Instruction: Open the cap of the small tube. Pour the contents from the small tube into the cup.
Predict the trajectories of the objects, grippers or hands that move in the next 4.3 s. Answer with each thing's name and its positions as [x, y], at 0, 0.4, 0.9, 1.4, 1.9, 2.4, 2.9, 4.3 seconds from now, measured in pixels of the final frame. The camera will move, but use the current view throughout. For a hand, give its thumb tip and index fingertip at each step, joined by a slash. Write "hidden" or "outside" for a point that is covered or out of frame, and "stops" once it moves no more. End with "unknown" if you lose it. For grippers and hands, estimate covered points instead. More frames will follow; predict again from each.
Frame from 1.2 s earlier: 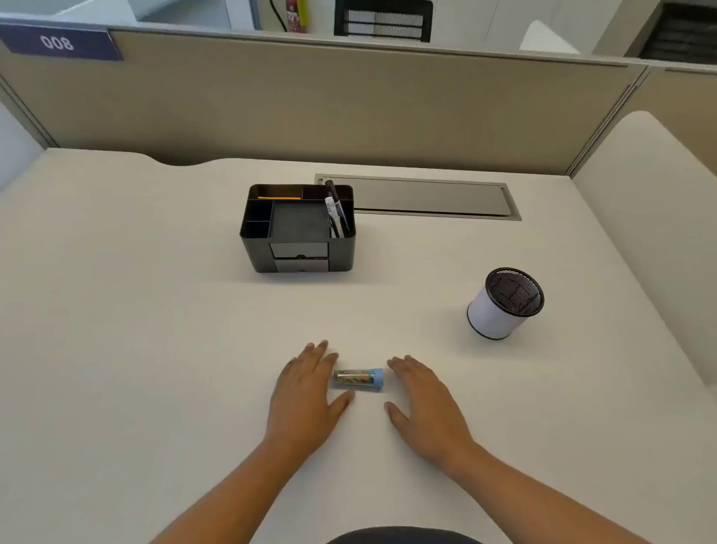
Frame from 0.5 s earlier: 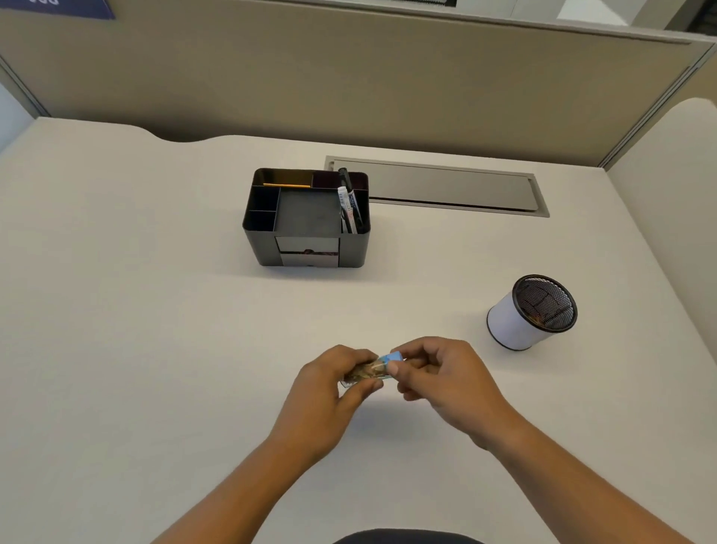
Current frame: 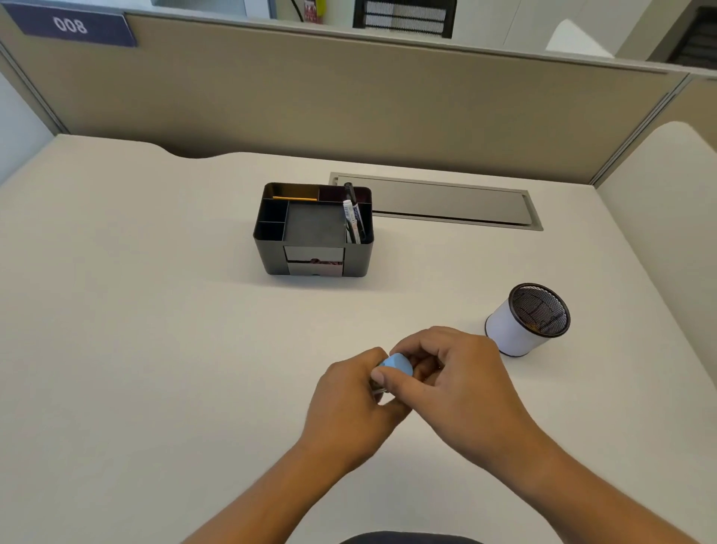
small clear plastic tube: [380, 388] hidden hidden hidden [422, 409] [451, 381] [483, 302] [519, 308]
light blue tube cap: [398, 366] [401, 396] [402, 407] [367, 447] [472, 395] [525, 413] [543, 419] [540, 398]
left hand: [407, 393]/[398, 388] [399, 405]/[408, 419] [390, 420]/[383, 431] [361, 463]/[342, 494] [453, 424]/[421, 432] [474, 396]/[451, 402] [495, 313]/[489, 299] [521, 314]/[523, 292]
right hand: [375, 374]/[387, 367] [376, 410]/[384, 391] [367, 389]/[426, 428] [335, 415]/[383, 449] [430, 388]/[462, 396] [520, 383]/[527, 423] [530, 402]/[538, 430] [523, 393]/[522, 388]

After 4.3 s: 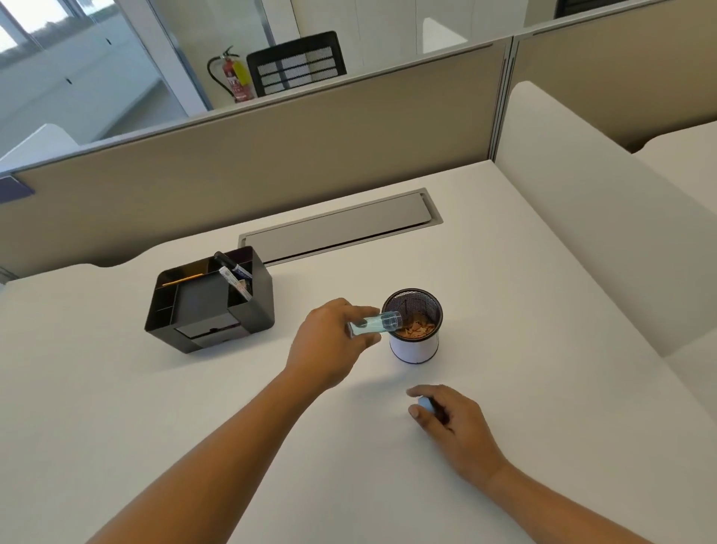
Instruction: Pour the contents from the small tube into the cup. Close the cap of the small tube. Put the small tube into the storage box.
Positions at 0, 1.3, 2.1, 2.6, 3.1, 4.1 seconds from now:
small clear plastic tube: [374, 324] [172, 488] [145, 506] [166, 487] [194, 433] [199, 309]
light blue tube cap: [427, 405] [205, 467] [175, 488] [192, 476] [224, 426] [220, 302]
left hand: [377, 329]/[377, 306] [166, 504]/[191, 460] [124, 485]/[172, 516] [159, 477]/[175, 500] [196, 431]/[206, 415] [204, 315]/[196, 296]
right hand: [410, 405]/[408, 399] [218, 480]/[186, 461] [173, 500]/[165, 467] [190, 491]/[184, 458] [199, 476]/[212, 406] [310, 473]/[318, 452]

